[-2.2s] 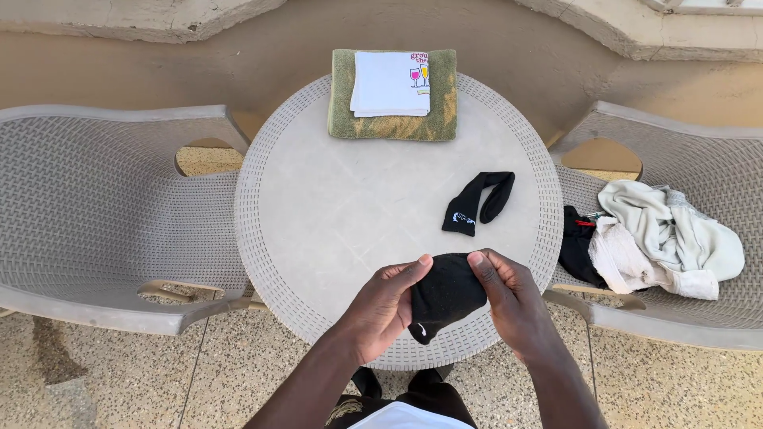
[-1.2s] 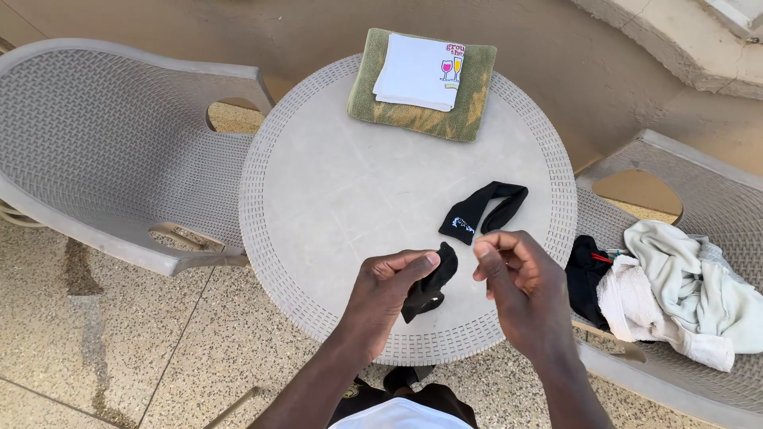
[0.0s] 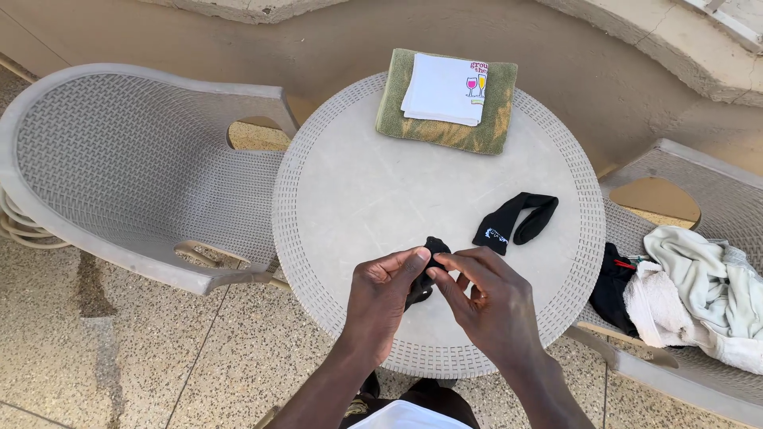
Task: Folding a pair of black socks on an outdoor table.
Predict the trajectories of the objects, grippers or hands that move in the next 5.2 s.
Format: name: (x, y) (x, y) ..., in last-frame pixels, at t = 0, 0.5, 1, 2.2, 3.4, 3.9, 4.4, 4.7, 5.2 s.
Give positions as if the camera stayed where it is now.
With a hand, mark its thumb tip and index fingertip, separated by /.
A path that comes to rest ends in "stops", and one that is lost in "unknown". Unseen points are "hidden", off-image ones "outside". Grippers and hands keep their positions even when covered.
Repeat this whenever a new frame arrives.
black sock with white logo: (427, 271) (401, 272) (395, 270) (418, 277) (507, 257) (494, 242) (467, 260) (441, 252) (382, 259)
left hand: (423, 256)/(434, 254) (396, 252)/(412, 251) (393, 255)/(412, 255) (407, 264)/(424, 267) (499, 230)/(499, 227) (483, 224)/(482, 219) (464, 240)/(463, 241) (425, 242)/(455, 258) (354, 238)/(379, 260)
right hand: (435, 276)/(438, 257) (416, 268)/(418, 260) (408, 270)/(415, 254) (462, 261)/(454, 269) (537, 266)/(535, 255) (545, 231)/(539, 233) (479, 226)/(485, 208) (446, 233)/(458, 210) (430, 254)/(429, 240)

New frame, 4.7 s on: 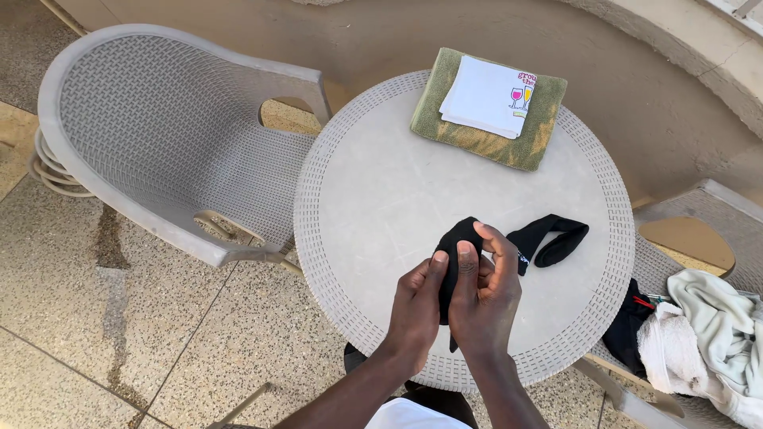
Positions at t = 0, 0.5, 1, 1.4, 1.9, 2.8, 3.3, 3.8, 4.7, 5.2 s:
black sock with white logo: (454, 268) (393, 266) (387, 274) (405, 286) (410, 327) (487, 281) (483, 295) (464, 289) (393, 304) (391, 288)
left hand: (439, 255)/(467, 275) (368, 241)/(390, 266) (373, 264)/(393, 269) (400, 311)/(402, 301) (416, 308)/(424, 294) (486, 297)/(469, 256) (469, 298)/(468, 255) (452, 301)/(457, 258) (387, 277)/(389, 271) (385, 275)/(395, 279)
right hand: (462, 249)/(478, 228) (443, 269)/(443, 254) (430, 259)/(433, 255) (427, 278)/(450, 261) (424, 310)/(426, 295) (486, 300)/(484, 275) (516, 279)/(511, 280) (545, 260)/(518, 268) (439, 282)/(385, 297) (479, 276)/(478, 265)

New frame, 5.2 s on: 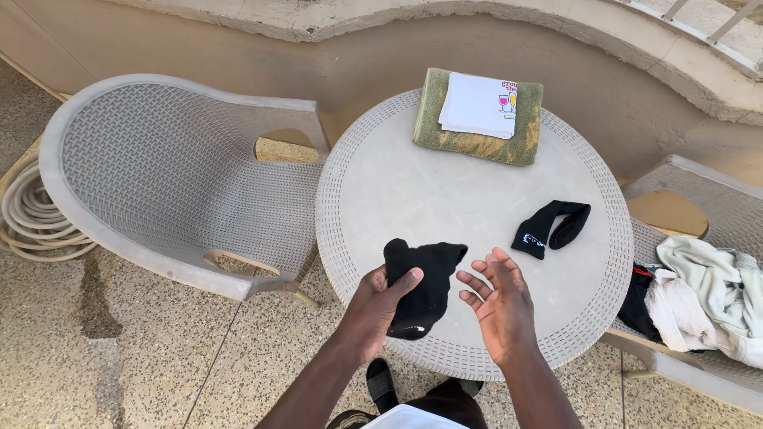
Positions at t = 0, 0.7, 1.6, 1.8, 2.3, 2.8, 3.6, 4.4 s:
black sock with white logo: (423, 284) (416, 281) (418, 286) (423, 291) (445, 317) (491, 326) (536, 261) (479, 250)
left hand: (418, 271)/(423, 276) (425, 296)/(414, 264) (421, 300)/(421, 286) (422, 296)/(427, 283) (445, 283)/(450, 293) (508, 306)/(504, 306) (485, 238)/(483, 261) (438, 246)/(430, 245)
right hand: (498, 261)/(492, 253) (471, 275)/(469, 273) (436, 302)/(435, 287) (442, 297)/(437, 290) (448, 283)/(448, 268) (494, 321)/(493, 265) (588, 235)/(577, 234) (542, 250)/(539, 221)

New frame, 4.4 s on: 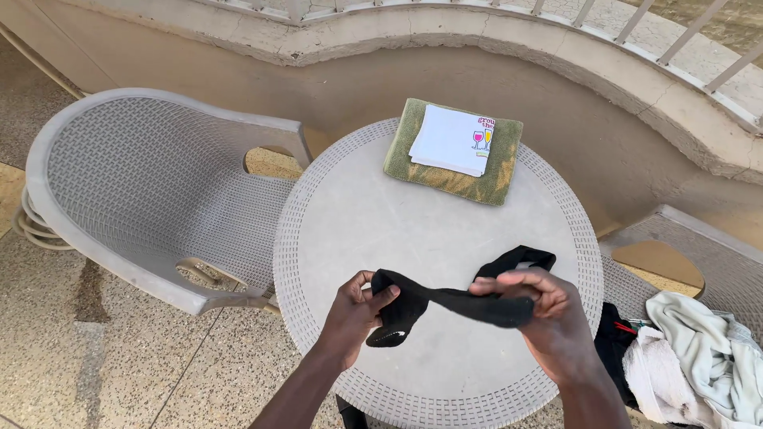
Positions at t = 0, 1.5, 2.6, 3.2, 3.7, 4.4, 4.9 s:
black sock with white logo: (435, 299) (396, 317) (452, 326) (474, 324) (473, 311) (458, 302) (420, 303)
left hand: (396, 288)/(391, 285) (388, 292)/(398, 306) (436, 280)/(441, 295) (487, 351)/(479, 328) (486, 351)/(479, 314) (444, 282)/(417, 311) (426, 306)/(432, 299)
right hand: (498, 310)/(500, 278) (425, 318)/(434, 300) (494, 359)/(485, 358) (523, 334)/(518, 324) (508, 325)/(512, 323) (616, 379)/(615, 379) (435, 326)/(431, 297)

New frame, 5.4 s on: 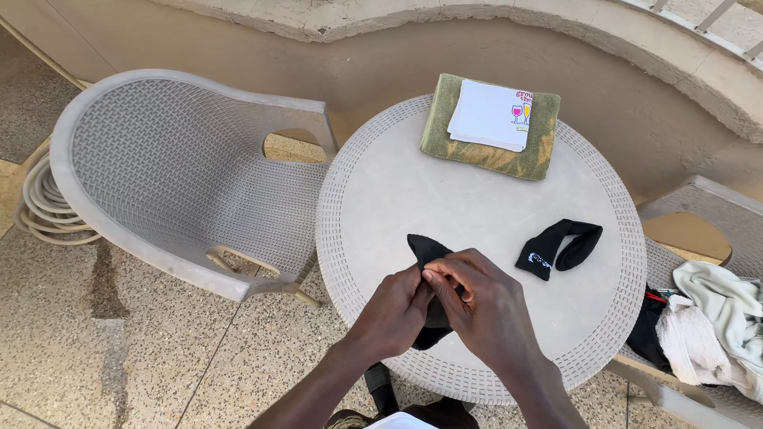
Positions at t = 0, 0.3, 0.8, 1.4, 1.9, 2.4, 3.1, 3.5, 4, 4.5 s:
black sock with white logo: (432, 292) (431, 299) (447, 310) (431, 294) (469, 300) (488, 288) (496, 267) (485, 268) (474, 276) (446, 277)
left hand: (434, 280)/(439, 293) (428, 278)/(441, 280) (442, 275)/(455, 288) (407, 243)/(430, 251) (466, 330)/(465, 293) (491, 326)/(485, 293) (516, 288)/(507, 273) (502, 292)/(495, 277) (471, 301)/(469, 300) (443, 303)/(449, 300)
right hand: (430, 279)/(431, 266) (451, 264)/(448, 258) (497, 269)/(507, 257) (442, 359)/(435, 330) (497, 345)/(497, 307) (522, 316)/(512, 296) (530, 287)/(527, 276) (550, 266)/(545, 266) (511, 267)/(501, 271) (469, 284)/(461, 287)

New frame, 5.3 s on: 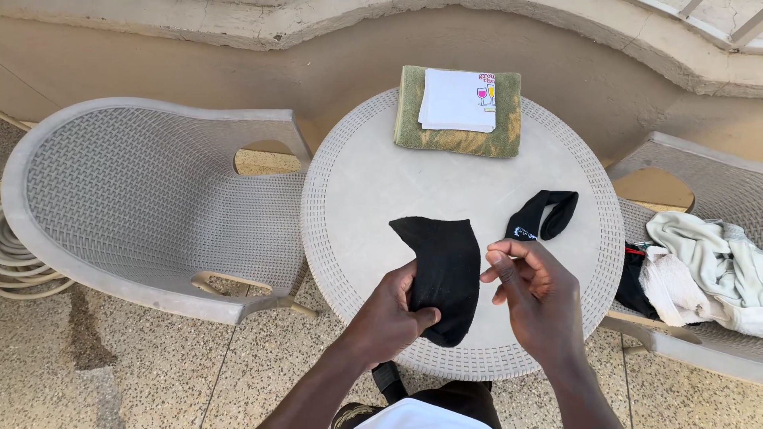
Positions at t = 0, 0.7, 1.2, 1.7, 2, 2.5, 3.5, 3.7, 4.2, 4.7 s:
black sock with white logo: (445, 274) (479, 281) (514, 255) (524, 253) (528, 254) (506, 254) (467, 276) (458, 278) (445, 283) (450, 293)
left hand: (443, 313)/(452, 274) (472, 268)/(460, 293) (542, 295)/(527, 258) (534, 283)/(530, 265) (538, 292)/(518, 241) (506, 259)/(516, 267) (451, 254)/(465, 247) (439, 256)/(443, 281) (439, 258)/(445, 280) (448, 263)/(452, 287)
right hand: (499, 255)/(494, 249) (553, 275)/(544, 275) (554, 282)/(552, 273) (548, 277)/(542, 264) (572, 241)/(562, 240) (548, 244)/(541, 240) (556, 204)/(539, 213) (500, 242)/(492, 244) (473, 259)/(473, 253) (474, 271)/(476, 265)

